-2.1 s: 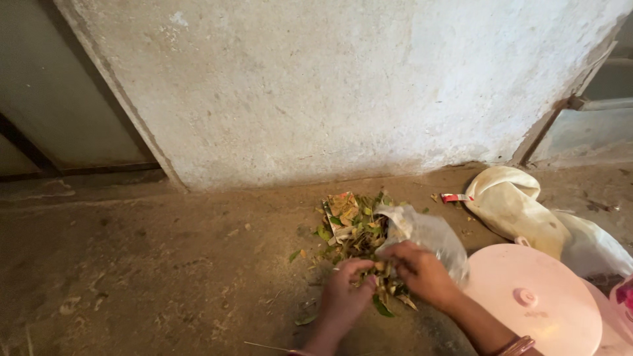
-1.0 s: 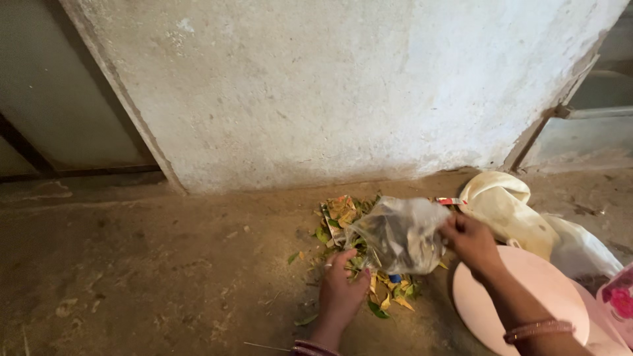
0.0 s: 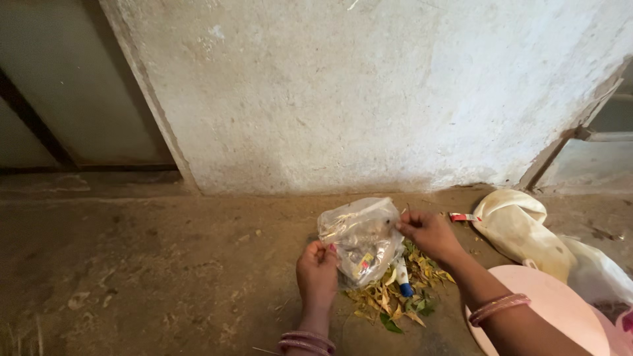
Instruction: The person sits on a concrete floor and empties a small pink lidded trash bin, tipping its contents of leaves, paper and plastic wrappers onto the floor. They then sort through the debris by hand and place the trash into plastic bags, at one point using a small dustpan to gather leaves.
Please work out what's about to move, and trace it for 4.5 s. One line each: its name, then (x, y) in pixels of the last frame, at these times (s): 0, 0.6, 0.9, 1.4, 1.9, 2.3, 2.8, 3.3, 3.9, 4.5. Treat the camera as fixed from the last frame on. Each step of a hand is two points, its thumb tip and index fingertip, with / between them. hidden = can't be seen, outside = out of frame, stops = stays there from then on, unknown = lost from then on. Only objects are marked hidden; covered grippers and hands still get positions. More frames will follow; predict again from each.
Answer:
clear plastic carry bag: (362, 237) (383, 207) (395, 194) (397, 186) (432, 176) (429, 167) (371, 204) (362, 266) (348, 265) (349, 268)
left hand: (333, 246)/(334, 246) (347, 180)/(337, 169) (361, 160)/(354, 158) (353, 149)/(347, 149) (348, 185)/(343, 185) (402, 213)/(377, 201) (338, 234)/(334, 243) (333, 283)/(319, 270) (386, 308)/(387, 294) (336, 239)/(327, 237)
right hand: (401, 227)/(398, 225) (422, 181)/(423, 180) (439, 165)/(439, 165) (447, 152)/(445, 155) (481, 127)/(476, 134) (482, 110)/(474, 118) (424, 168)/(426, 151) (495, 226)/(485, 220) (440, 253)/(418, 255) (384, 290)/(378, 276)

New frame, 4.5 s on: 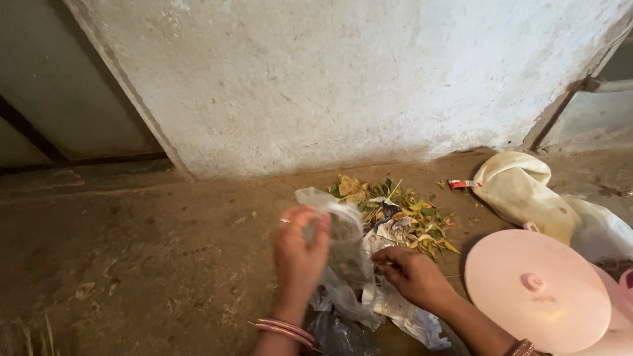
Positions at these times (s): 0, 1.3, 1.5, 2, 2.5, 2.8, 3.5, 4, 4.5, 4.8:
clear plastic carry bag: (341, 247) (158, 279) stops
crumpled white paper: (413, 318) (413, 318) (413, 318) (413, 318) (413, 318) (413, 318) (400, 308) (398, 317) (400, 312) (400, 312)
crumpled grey paper: (338, 297) (338, 297) (338, 297) (347, 302) (333, 233) (337, 223) (334, 250) (334, 255) (328, 235) (327, 234)
crumpled printed paper: (388, 232) (388, 232) (388, 232) (388, 232) (388, 232) (388, 232) (388, 232) (388, 232) (374, 236) (361, 221)
clear plastic wrapper: (406, 295) (406, 295) (406, 295) (396, 286) (417, 232) (423, 217) (398, 268) (399, 270) (400, 273) (402, 276)
clear plastic wrapper: (338, 334) (338, 334) (338, 334) (338, 334) (338, 334) (338, 334) (355, 332) (362, 315) (336, 269) (335, 271)
left hand: (326, 218)/(317, 216) (210, 204)/(186, 195) (299, 223)/(284, 210) (345, 316)/(342, 286) (329, 249)/(320, 246) (331, 242)/(321, 232) (347, 343)/(340, 267) (348, 298)/(352, 278) (309, 252)/(319, 241) (312, 255)/(322, 242)
right hand: (383, 267)/(377, 253) (411, 254)/(406, 221) (403, 284)/(401, 247) (399, 298)/(390, 276) (423, 238)/(434, 210) (430, 226)/(448, 198) (400, 304)/(400, 243) (394, 292)/(385, 255) (384, 255)/(386, 201) (377, 270)/(362, 228)

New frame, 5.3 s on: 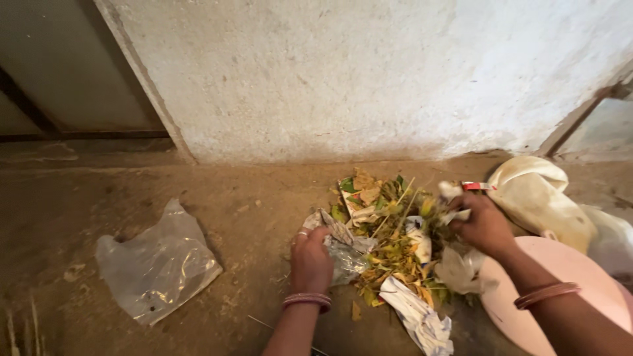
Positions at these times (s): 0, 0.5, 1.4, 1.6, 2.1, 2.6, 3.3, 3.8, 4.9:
clear plastic carry bag: (160, 267) (160, 267) (160, 267) (160, 267) (160, 267) (160, 267) (160, 267) (160, 267) (132, 265)
crumpled white paper: (417, 316) (417, 316) (417, 316) (417, 316) (396, 302) (410, 334) (383, 261) (373, 225) (377, 227)
crumpled grey paper: (338, 231) (339, 227) (338, 232) (333, 235) (335, 204) stops
crumpled printed paper: (453, 203) (467, 206) (462, 203) stops
clear plastic wrapper: (461, 270) (461, 270) (472, 331) (448, 294) (425, 266) (425, 266) (425, 266) (425, 266) (397, 295)
clear plastic wrapper: (346, 263) (364, 265) (352, 270) (352, 271) (330, 264) (363, 233) (390, 174) stops
left hand: (318, 245)/(328, 230) (341, 242)/(343, 228) (320, 259)/(329, 240) (327, 255)/(331, 242) (265, 245)/(270, 232) (277, 245)/(283, 234) (292, 238)/(293, 230) (273, 224)/(276, 217) (205, 266)/(197, 256)
right hand: (451, 227)/(454, 209) (452, 215)/(460, 193) (442, 288)/(446, 256) (443, 255)/(450, 226) (344, 325)/(333, 313) (355, 298)/(336, 273) (392, 307)/(366, 295) (338, 268)/(325, 252) (401, 291)/(389, 261)

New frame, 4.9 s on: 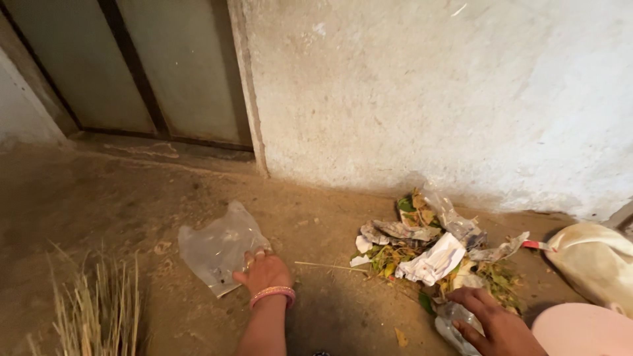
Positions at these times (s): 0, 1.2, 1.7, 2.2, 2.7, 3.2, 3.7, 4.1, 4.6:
clear plastic carry bag: (224, 247) (297, 192) (327, 233) (383, 226) (410, 275) (485, 291) outside outside outside
clear plastic wrapper: (460, 321) (473, 323) (473, 321) (465, 325) (474, 321) stops
left hand: (276, 262)/(268, 252) (306, 242)/(284, 221) (321, 264)/(303, 240) (338, 244)/(338, 230) (356, 277)/(361, 271) (360, 275)/(359, 270) (362, 276)/(362, 270) (365, 273)/(365, 267) (368, 273)/(368, 267)
right hand: (457, 324)/(446, 293) (472, 325)/(462, 301) (475, 324)/(467, 300) (466, 316)/(461, 294) (469, 287)/(460, 278) (552, 274)/(535, 279) outside outside outside

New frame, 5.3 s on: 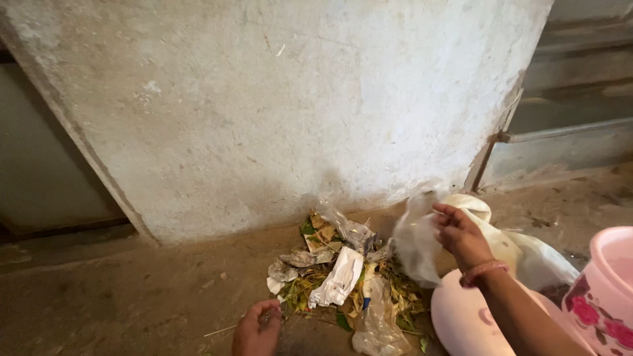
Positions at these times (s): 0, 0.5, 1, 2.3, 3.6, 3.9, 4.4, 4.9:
clear plastic carry bag: (419, 235) (406, 235) stops
cream cloth: (487, 227) (487, 227) (465, 218) (431, 317) outside outside outside outside
left hand: (275, 314)/(274, 308) (269, 311)/(267, 303) (268, 310)/(266, 306) (305, 277)/(292, 269) outside (11, 285)/(24, 271) (92, 298)/(99, 278) (45, 313)/(58, 291)
right hand: (445, 229)/(439, 210) (479, 248)/(485, 260) (477, 244)/(479, 259) (435, 101)/(424, 60) (240, 267)/(243, 260) (218, 341)/(228, 334) outside/(167, 347) (178, 285)/(182, 285)

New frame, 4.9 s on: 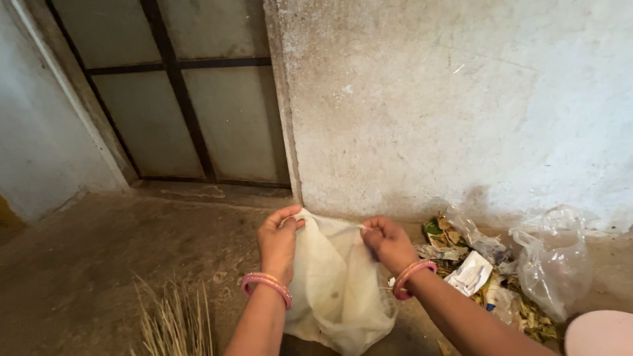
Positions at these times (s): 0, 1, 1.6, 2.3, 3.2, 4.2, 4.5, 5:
cream cloth: (336, 282) (482, 290) outside outside outside outside stops
left hand: (295, 217)/(300, 207) (489, 209)/(497, 211) outside outside outside outside outside outside
right hand: (363, 229)/(362, 231) (490, 253)/(482, 245) outside outside outside outside outside outside

